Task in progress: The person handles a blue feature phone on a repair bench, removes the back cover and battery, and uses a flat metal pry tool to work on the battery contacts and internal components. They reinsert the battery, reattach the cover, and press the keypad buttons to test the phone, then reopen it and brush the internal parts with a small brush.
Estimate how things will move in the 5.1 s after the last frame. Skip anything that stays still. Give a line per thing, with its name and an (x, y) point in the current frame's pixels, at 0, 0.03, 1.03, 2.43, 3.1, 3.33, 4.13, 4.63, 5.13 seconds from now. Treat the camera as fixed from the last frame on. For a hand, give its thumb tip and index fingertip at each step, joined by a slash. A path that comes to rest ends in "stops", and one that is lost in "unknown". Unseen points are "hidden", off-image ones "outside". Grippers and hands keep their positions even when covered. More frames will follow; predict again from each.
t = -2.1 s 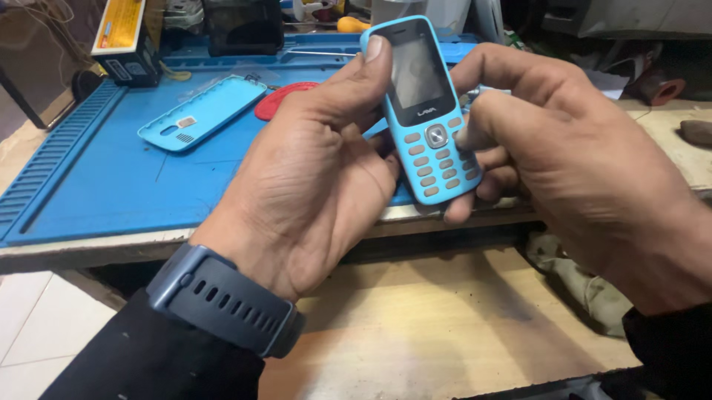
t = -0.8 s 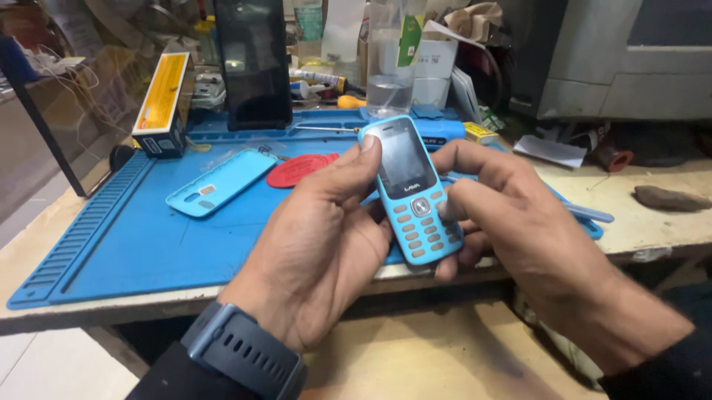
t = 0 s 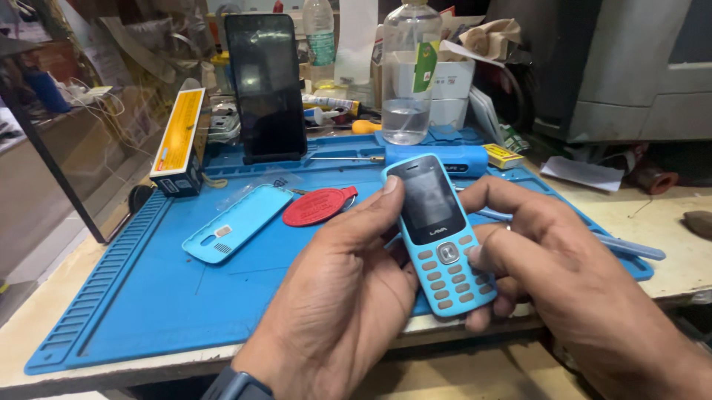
right hand: (478, 245)/(462, 222) (477, 245)/(462, 222) (467, 248)/(453, 221) (476, 257)/(457, 224) (470, 243)/(447, 236) stops

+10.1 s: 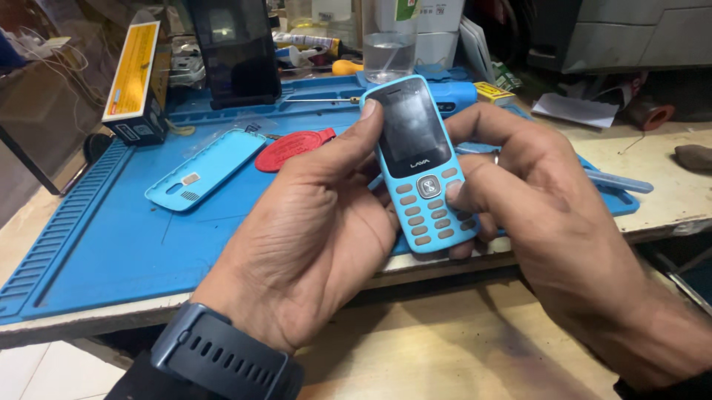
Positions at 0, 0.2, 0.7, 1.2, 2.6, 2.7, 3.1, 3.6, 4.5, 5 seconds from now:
blue feature phone: (419, 166) (419, 165) (418, 165) (416, 165) (375, 178) (377, 179) (378, 176) (384, 174) (397, 178) (398, 178)
black phone battery: hidden hidden hidden hidden (375, 177) (376, 178) (386, 184) (396, 185) (411, 188) (412, 189)
left hand: (364, 99)/(421, 107) (366, 97)/(427, 108) (359, 103)/(414, 107) (364, 97)/(424, 108) (318, 100)/(415, 108) (317, 106)/(416, 120) (328, 89)/(401, 116) (366, 97)/(414, 131) (395, 98)/(441, 131) (393, 98)/(437, 117)
right hand: (457, 165)/(426, 162) (456, 169)/(428, 162) (458, 171)/(430, 165) (457, 166)/(428, 162) (438, 174)/(417, 164) (433, 184)/(415, 153) (371, 282)/(396, 148) (383, 275)/(398, 154) (394, 270)/(421, 160) (392, 268)/(422, 162)

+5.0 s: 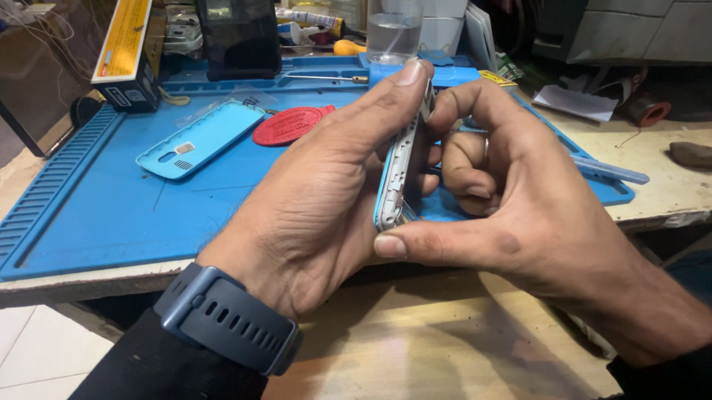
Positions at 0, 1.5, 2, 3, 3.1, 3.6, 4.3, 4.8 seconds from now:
blue feature phone: (405, 153) (412, 144) (421, 153) (428, 152) (429, 149) (405, 142) (375, 146) (380, 152)
black phone battery: (418, 164) (408, 167) (417, 180) (424, 181) (444, 181) (422, 159) (493, 93) (469, 96)
left hand: (407, 67)/(448, 92) (371, 27)/(441, 36) (397, 58)/(452, 61) (420, 49)/(476, 49) (412, 58)/(468, 67) (366, 40)/(435, 70) (322, 92)/(396, 85) (326, 91)/(403, 85)
right hand: (393, 243)/(428, 140) (433, 110)/(424, 109) (435, 117)/(443, 93) (447, 127)/(455, 95) (463, 136)/(481, 119) (453, 104)/(416, 72) (525, 66)/(472, 97) (501, 77)/(476, 94)

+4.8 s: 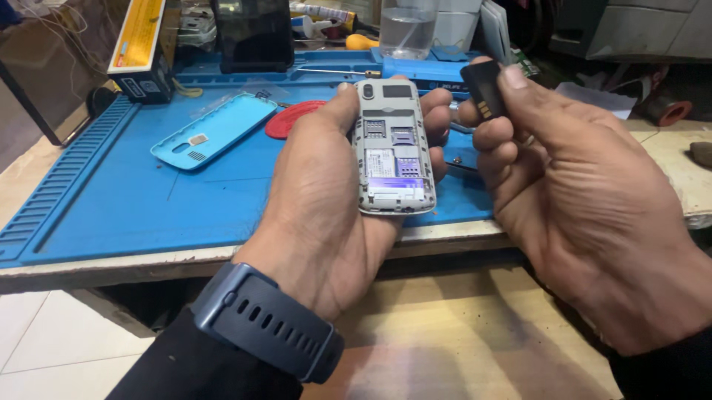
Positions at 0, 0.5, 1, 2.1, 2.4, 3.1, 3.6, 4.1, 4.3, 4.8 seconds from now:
blue feature phone: (394, 147) (391, 147) (396, 132) (378, 147) stops
black phone battery: (485, 91) (467, 99) (462, 93) (481, 96) (489, 92) (503, 87) (485, 100) (470, 99) (474, 99) (482, 101)
left hand: (341, 84)/(419, 79) (335, 81)/(413, 87) (474, 105)/(427, 61) (285, 68)/(394, 82) (282, 67)/(399, 79) (283, 66)/(399, 81) (286, 63)/(402, 77) (283, 69)/(403, 79) (284, 63)/(406, 75) (283, 72)/(403, 80)
right hand: (519, 72)/(493, 90) (494, 80)/(465, 71) (487, 95)/(454, 77) (501, 71)/(462, 103) (505, 74)/(466, 110) (517, 79)/(473, 114) (493, 80)/(461, 87) (482, 94)/(471, 64) (487, 87)/(449, 87) (495, 78)/(447, 109)

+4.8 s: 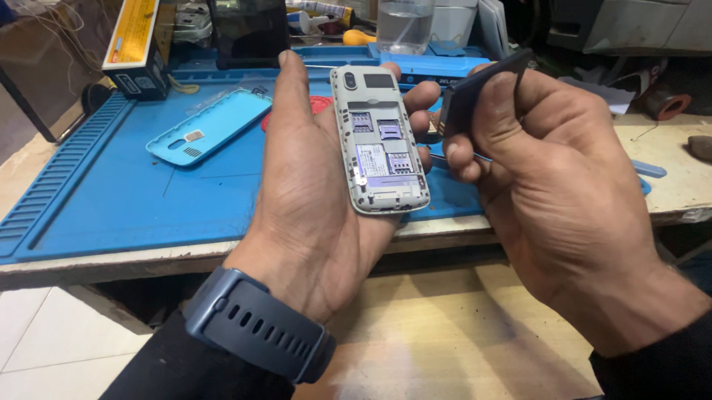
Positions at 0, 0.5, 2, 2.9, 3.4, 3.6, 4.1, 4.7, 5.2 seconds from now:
black phone battery: (478, 93) (466, 102) hidden (472, 63) (460, 79) (454, 100) (462, 106) (447, 100) (448, 102)
left hand: (278, 65)/(399, 73) (283, 64)/(402, 73) (342, 63)/(419, 69) (407, 50)/(414, 59) (434, 62)/(426, 58) (426, 72)/(419, 56) (446, 81)/(417, 48) (421, 67)/(397, 57) (420, 73)/(399, 52)
right hand: (491, 69)/(443, 102) (508, 69)/(452, 71) (566, 10)/(507, 17) (487, 77)/(462, 81) (467, 96)/(425, 82) (483, 102)/(439, 119) (503, 87)/(479, 105) (485, 141)/(489, 140) (479, 172)/(480, 148)

